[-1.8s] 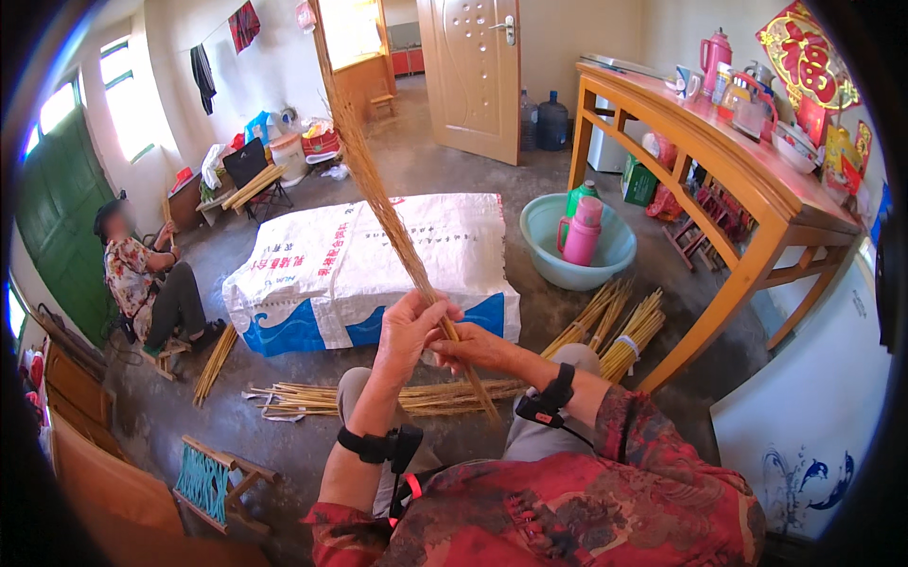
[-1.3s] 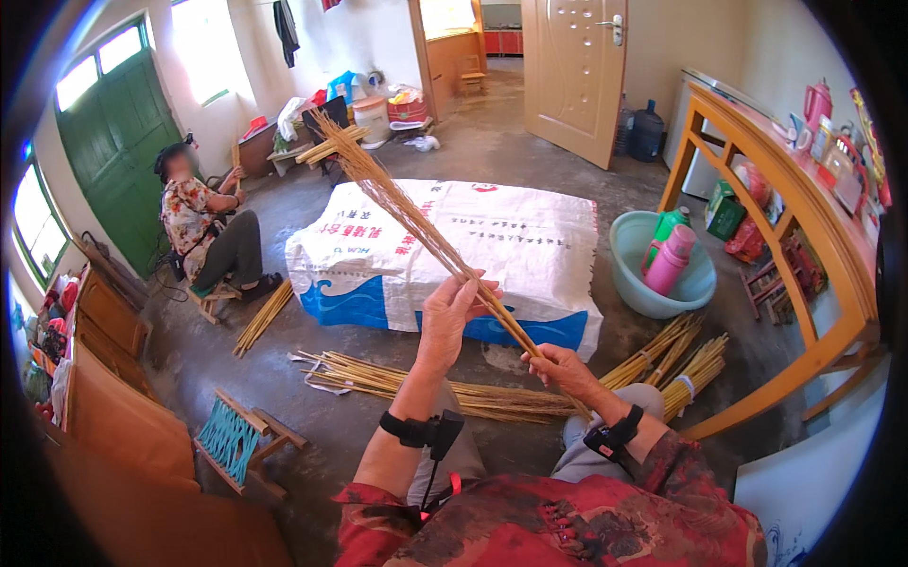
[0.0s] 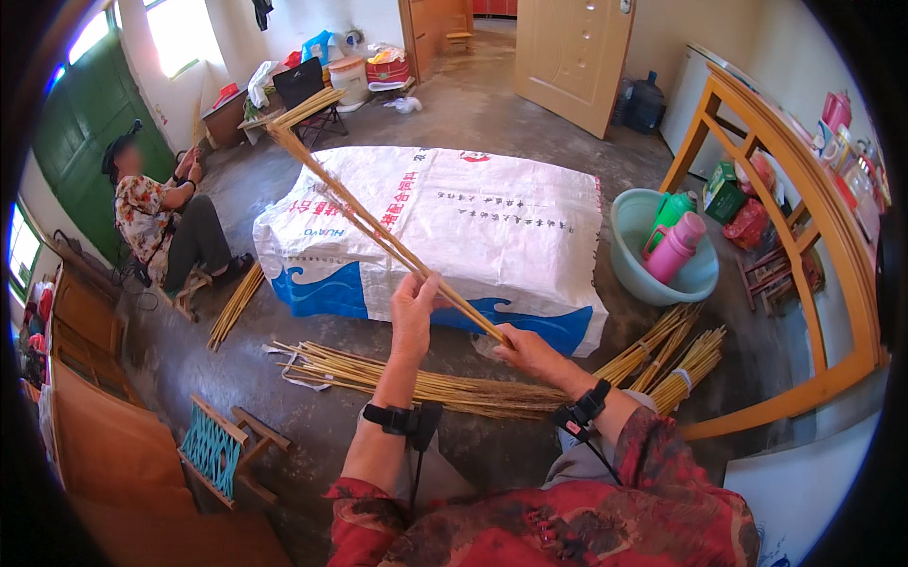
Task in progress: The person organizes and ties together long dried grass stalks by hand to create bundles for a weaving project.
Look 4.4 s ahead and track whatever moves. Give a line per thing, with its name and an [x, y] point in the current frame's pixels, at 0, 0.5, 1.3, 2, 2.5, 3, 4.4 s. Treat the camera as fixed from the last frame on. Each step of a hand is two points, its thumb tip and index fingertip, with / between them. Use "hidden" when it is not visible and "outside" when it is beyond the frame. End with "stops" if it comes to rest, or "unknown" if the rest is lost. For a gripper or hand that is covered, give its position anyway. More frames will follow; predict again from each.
small bunch of dried grass stalks: [400, 252] [407, 255] [441, 256] [445, 267] [502, 272] [497, 269] [562, 292]
left hand: [434, 277]/[439, 275] [436, 279]/[444, 276] [457, 281]/[470, 277] [461, 272]/[470, 270] [512, 295]/[513, 287] [495, 283]/[516, 275] [520, 320]/[516, 308]
right hand: [492, 352]/[491, 341] [500, 349]/[495, 358] [494, 336]/[484, 343] [509, 351]/[507, 343] [502, 331]/[504, 318] [510, 340]/[505, 336] [538, 304]/[527, 302]

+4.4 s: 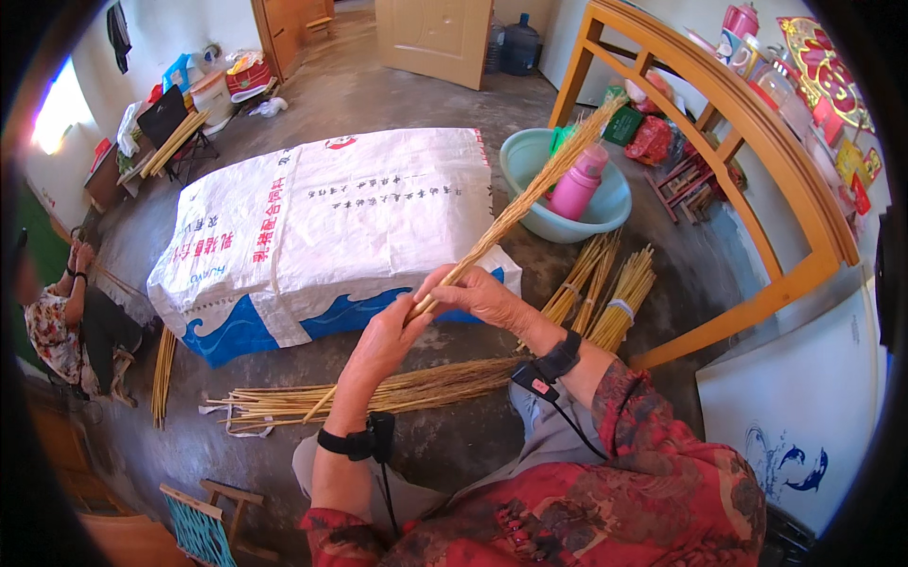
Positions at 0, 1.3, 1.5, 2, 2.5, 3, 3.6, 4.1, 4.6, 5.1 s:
small bunch of dried grass stalks: [461, 269] [468, 269] [463, 266] [458, 271] [438, 262] [444, 268] [473, 280] [467, 290] [427, 295] [354, 297]
left hand: [423, 314]/[416, 300] [426, 324]/[431, 324] [423, 326]/[424, 326] [422, 318]/[428, 329] [409, 309]/[414, 317] [412, 313]/[417, 320] [426, 318]/[437, 333] [387, 296]/[389, 315] [405, 300]/[422, 291] [338, 283]/[358, 283]
right hand: [436, 291]/[424, 292] [483, 240]/[475, 244] [484, 242]/[469, 236] [450, 289]/[441, 282] [471, 273]/[468, 284] [470, 277]/[459, 288] [460, 280]/[446, 301] [471, 270]/[454, 294] [473, 264]/[440, 275] [450, 312]/[442, 301]

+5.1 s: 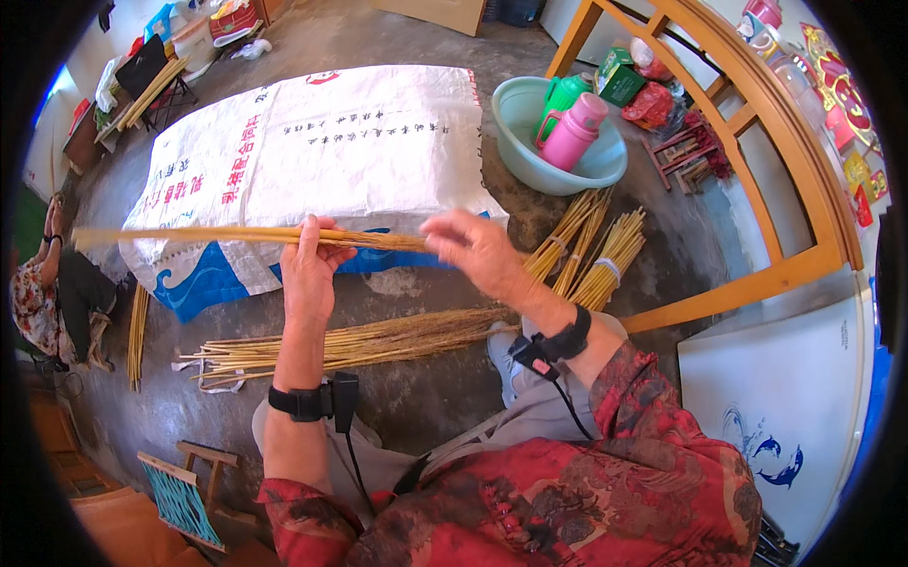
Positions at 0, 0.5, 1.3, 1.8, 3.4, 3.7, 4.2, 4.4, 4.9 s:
small bunch of dried grass stalks: [324, 237] [335, 242] [340, 256] [324, 247] [350, 239] [352, 238] [341, 237] [338, 235] [335, 233]
left hand: [306, 220]/[328, 221] [316, 214]/[342, 216] [303, 209]/[331, 209] [290, 211]/[318, 210] [347, 228]/[358, 230] [354, 230]/[365, 231] [349, 234]/[358, 234] stops
right hand: [430, 255]/[422, 242] [433, 290]/[413, 276] [431, 318]/[400, 294] [434, 303]/[414, 287] [412, 296]/[396, 285] [412, 293]/[402, 288] [420, 293]/[406, 283] [422, 288]/[405, 272] [423, 285]/[413, 278]

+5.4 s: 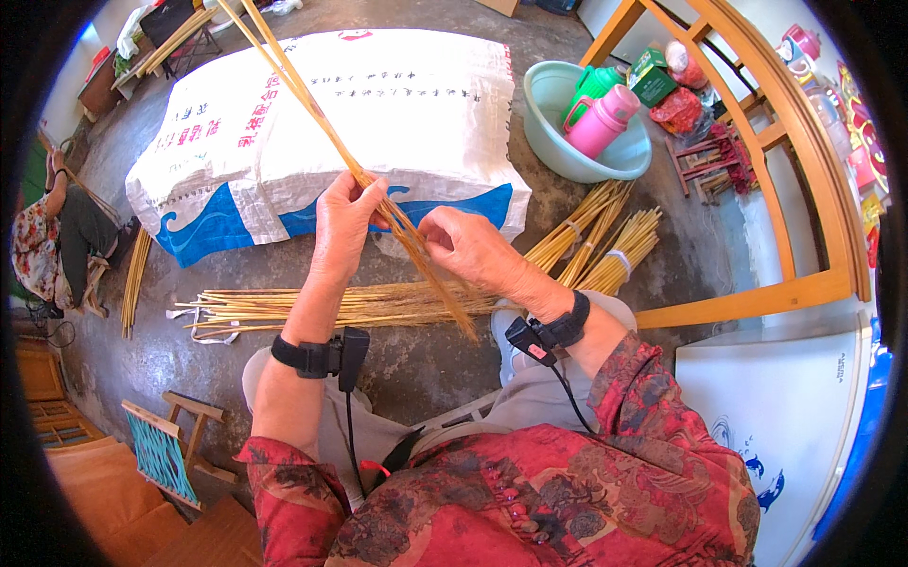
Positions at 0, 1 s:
right hand: [432, 246]/[429, 232] [423, 241]/[420, 216]

